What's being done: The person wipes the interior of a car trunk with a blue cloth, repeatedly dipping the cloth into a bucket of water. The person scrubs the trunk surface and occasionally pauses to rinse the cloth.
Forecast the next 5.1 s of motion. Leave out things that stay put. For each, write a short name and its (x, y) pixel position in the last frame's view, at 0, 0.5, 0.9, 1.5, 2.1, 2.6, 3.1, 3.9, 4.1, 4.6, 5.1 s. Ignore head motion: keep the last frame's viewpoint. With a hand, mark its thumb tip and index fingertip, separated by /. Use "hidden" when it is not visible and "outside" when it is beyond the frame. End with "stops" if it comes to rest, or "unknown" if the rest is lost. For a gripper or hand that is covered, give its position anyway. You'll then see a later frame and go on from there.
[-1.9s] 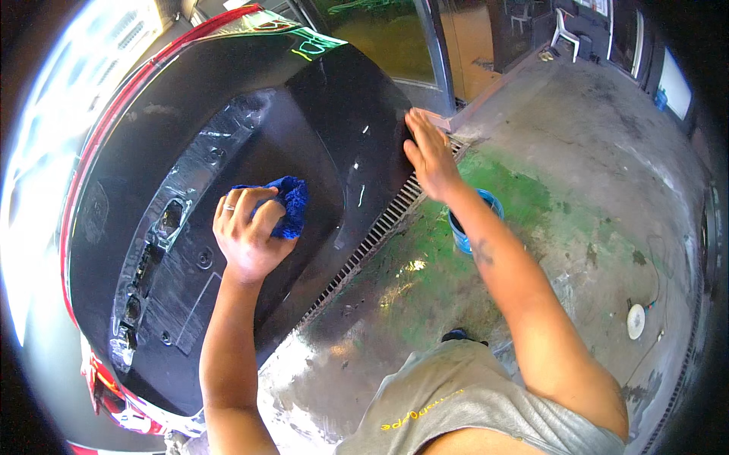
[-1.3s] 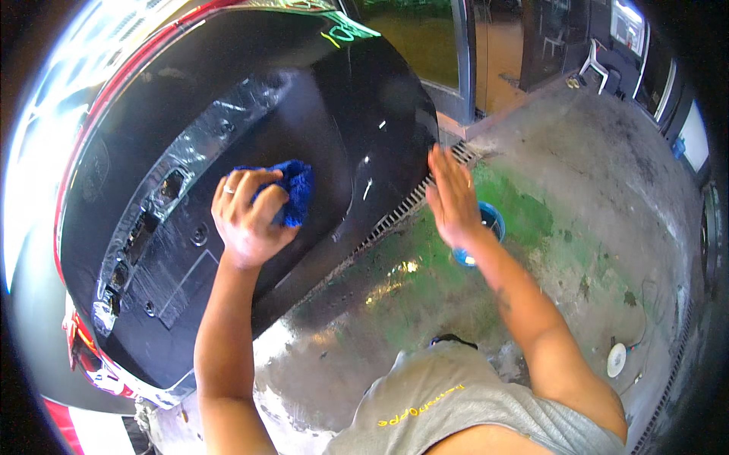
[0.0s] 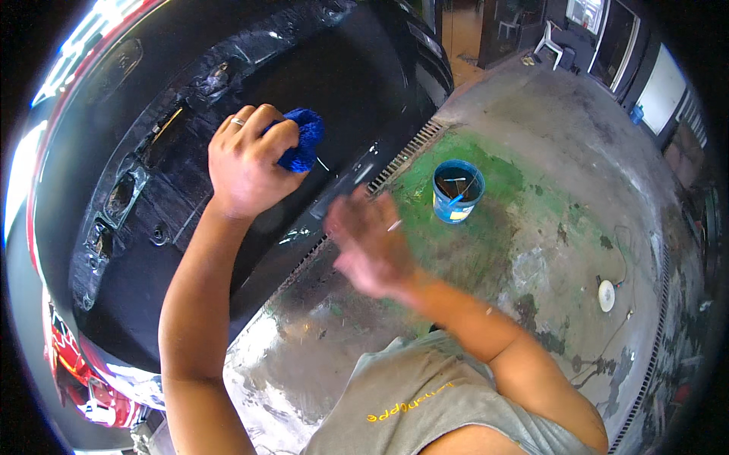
blue microfiber cloth: (300, 139) (299, 139) (295, 141) (281, 149) (275, 152) (286, 137) (375, 64) outside stops
gray sandpaper sheet: hidden hidden (399, 115) (412, 118) (382, 19) (363, 4) (485, 133) (404, 62) (409, 96) (405, 75) (387, 37)
black car trunk lid: (228, 131) (219, 135) (233, 133) (240, 128) (243, 125) (241, 123) (262, 110) stops
left hand: (295, 152)/(286, 142) (295, 152)/(284, 144) (290, 158)/(280, 149) (282, 171)/(274, 156) (277, 169)/(271, 157) (290, 157)/(285, 121) (396, 83)/(395, 72) outside outside stops
right hand: (338, 257)/(332, 210) (350, 207)/(350, 160) (392, 145)/(400, 109) (409, 139)/(410, 105) (380, 56)/(378, 26) (361, 34)/(358, 9) (505, 130)/(489, 122) (409, 96)/(412, 56) (407, 115)/(410, 77) (401, 93)/(401, 58) (380, 63)/(380, 32)

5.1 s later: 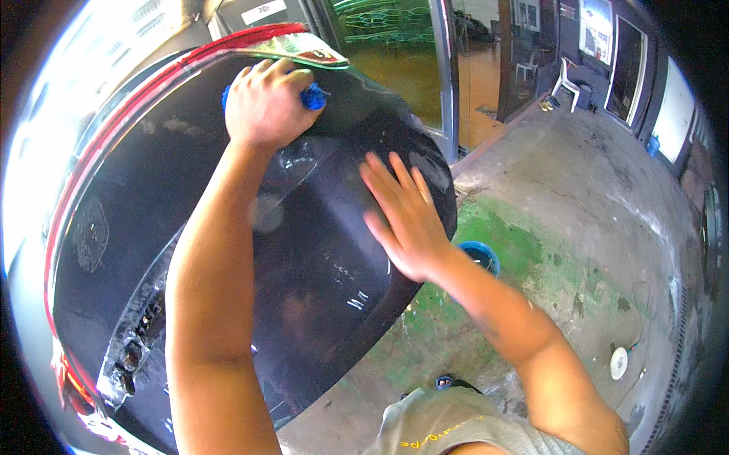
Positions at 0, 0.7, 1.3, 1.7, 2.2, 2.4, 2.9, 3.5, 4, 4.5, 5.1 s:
blue microfiber cloth: (308, 97) (303, 98) (312, 90) (305, 95) (304, 97) (315, 92) (298, 101) (325, 95) (326, 94) stops
gray sandpaper sheet: (379, 175) (364, 193) (389, 105) (360, 118) (353, 132) (398, 111) (442, 102) (396, 119) (393, 118) (383, 116) (427, 162)
left hand: (319, 95)/(307, 79) (314, 98)/(302, 84) (315, 98)/(303, 84) (311, 99)/(300, 86) (313, 97)/(302, 85) (318, 96)/(306, 84) (317, 98)/(303, 88) (331, 92)/(321, 86) (333, 87)/(320, 85) (335, 84)/(322, 82) (338, 85)/(321, 76)
right hand: (369, 216)/(371, 167) (362, 212)/(371, 163) (364, 128)/(386, 108) (348, 143)/(370, 116) (359, 152)/(374, 121) (397, 141)/(403, 116) (441, 98)/(433, 82) (401, 147)/(400, 112) (404, 143)/(399, 110) (394, 137)/(391, 108) (433, 189)/(434, 155)

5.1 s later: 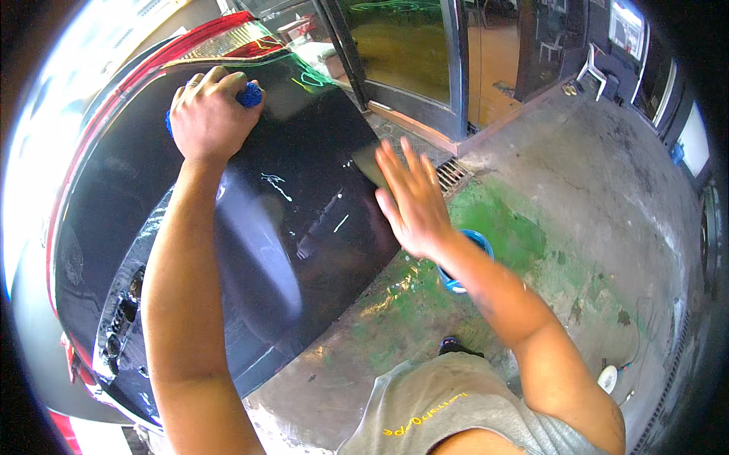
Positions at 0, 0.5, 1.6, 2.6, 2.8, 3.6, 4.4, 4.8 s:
blue microfiber cloth: (246, 94) (242, 92) (244, 95) (257, 90) (243, 97) (233, 93) (204, 119) (198, 113)
gray sandpaper sheet: (374, 164) (386, 194) (328, 106) (373, 244) (322, 141) hidden hidden (293, 131)
left hand: (258, 88)/(240, 81) (254, 83)/(235, 76) (257, 82)/(239, 84) (263, 81)/(247, 74) (258, 93)/(244, 78) (297, 82)/(285, 68) (273, 97)/(262, 84) (274, 87)/(264, 73)
right hand: (379, 197)/(384, 155) (382, 233)/(395, 190) (340, 138)/(341, 95) (365, 280)/(361, 234) (324, 187)/(320, 142) (365, 217)/(348, 178) (329, 180)/(314, 142) (299, 182)/(295, 138)

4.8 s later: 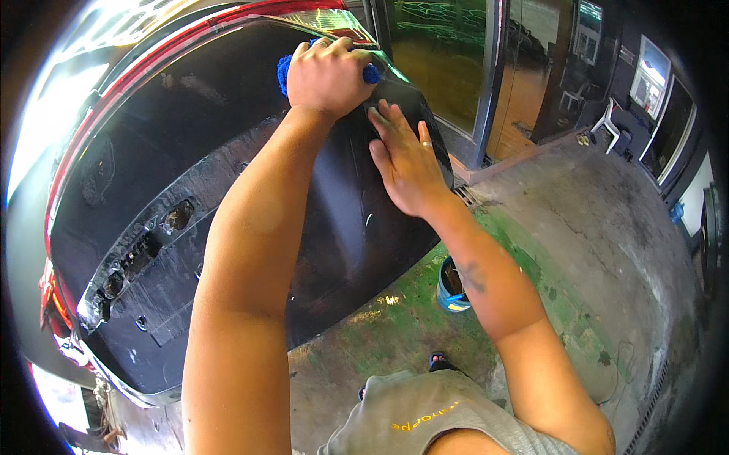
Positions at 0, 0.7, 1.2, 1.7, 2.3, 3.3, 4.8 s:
blue microfiber cloth: (289, 74) (293, 79) (304, 77) (391, 183) (255, 345) (164, 392) (301, 293)
gray sandpaper sheet: (378, 116) (380, 231) (406, 263) (501, 229) (479, 208) (287, 336) (501, 327)
left hand: (367, 75)/(360, 61) (367, 79)/(361, 66) (386, 88)/(373, 67) (450, 195)/(445, 189) (265, 337)/(254, 338) (173, 390)/(165, 394) (301, 288)/(295, 283)
right hand: (373, 160)/(376, 123) (368, 264)/(367, 219) (410, 300)/(409, 259) (517, 222)/(507, 199) (503, 212)/(493, 181) (297, 353)/(288, 308) (505, 325)/(506, 322)

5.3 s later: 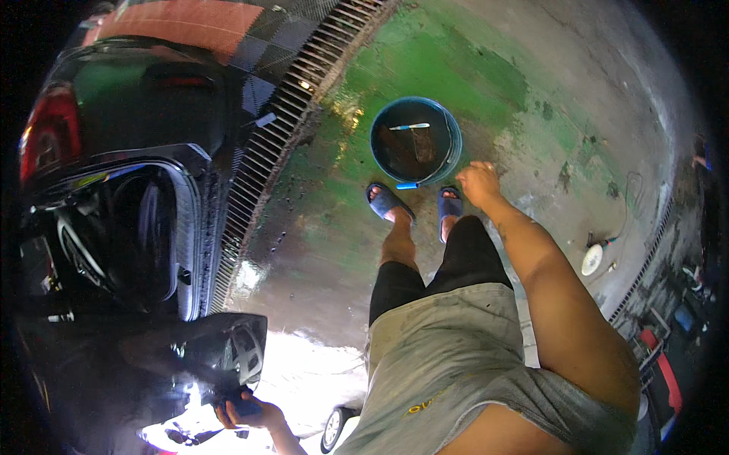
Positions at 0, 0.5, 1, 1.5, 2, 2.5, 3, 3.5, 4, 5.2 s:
blue microfiber cloth: (236, 400) (260, 408) (283, 416) (254, 355) (399, 139) (397, 157) (407, 159) (415, 174) (426, 211) (419, 233)
gray sandpaper sheet: (460, 180) (455, 161) hidden hidden hidden hidden hidden hidden hidden hidden
dark rectangular sanding block: (265, 119) (265, 119) (265, 119) (265, 119) (265, 119) (263, 122) (269, 138) (384, 104) (419, 178) (400, 206)
left hand: (235, 396)/(224, 404) (253, 402)/(236, 407) (263, 394)/(252, 395) (234, 328)/(223, 337) (374, 125)/(376, 133) (273, 120)/(262, 126) (274, 127)/(273, 130) (381, 140)/(361, 115) (398, 128)/(396, 124) (427, 159)/(430, 162)
right hand: (464, 181)/(459, 179) (456, 182)/(449, 175) (482, 169)/(475, 154) (468, 153)/(465, 146) (394, 131)/(393, 118) (395, 170)/(393, 147) (400, 172)/(402, 154) (414, 159)/(402, 158) (410, 198)/(400, 203) (402, 223)/(391, 227)

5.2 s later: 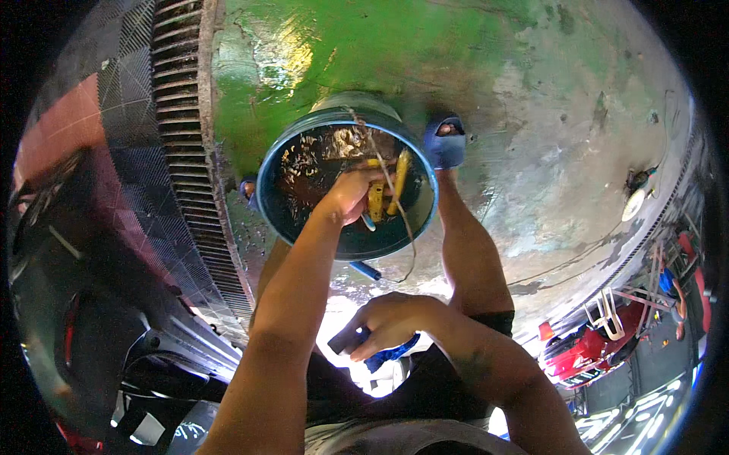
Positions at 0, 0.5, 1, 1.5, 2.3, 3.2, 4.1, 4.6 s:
blue microfiber cloth: (387, 350) (378, 347) (387, 361) (389, 357) (388, 355) (336, 267) (328, 239) (324, 220)
dark rectangular sanding block: (347, 339) (338, 334) (359, 348) (363, 343) (359, 341) (342, 235) (355, 209) hidden
gray-green sandpaper sheet: hidden hidden hidden hidden hidden (326, 180) (319, 204) (362, 185)
folded yellow-backed sandpaper: hidden hidden hidden hidden hidden (292, 185) (283, 196) (277, 208)
left hand: (382, 172)/(390, 167) (340, 160)/(347, 151) (345, 153)/(338, 149) (353, 167)/(345, 163) (352, 170)/(341, 166) (301, 182)/(307, 163) (298, 212)/(297, 173) (272, 230)/(294, 166)
right hand: (357, 361)/(352, 345) (348, 359)/(343, 340) (367, 360)/(370, 347) (368, 358)/(372, 347) (367, 353)/(373, 339) (326, 242)/(332, 222) (343, 212)/(345, 198) (379, 193)/(383, 186)

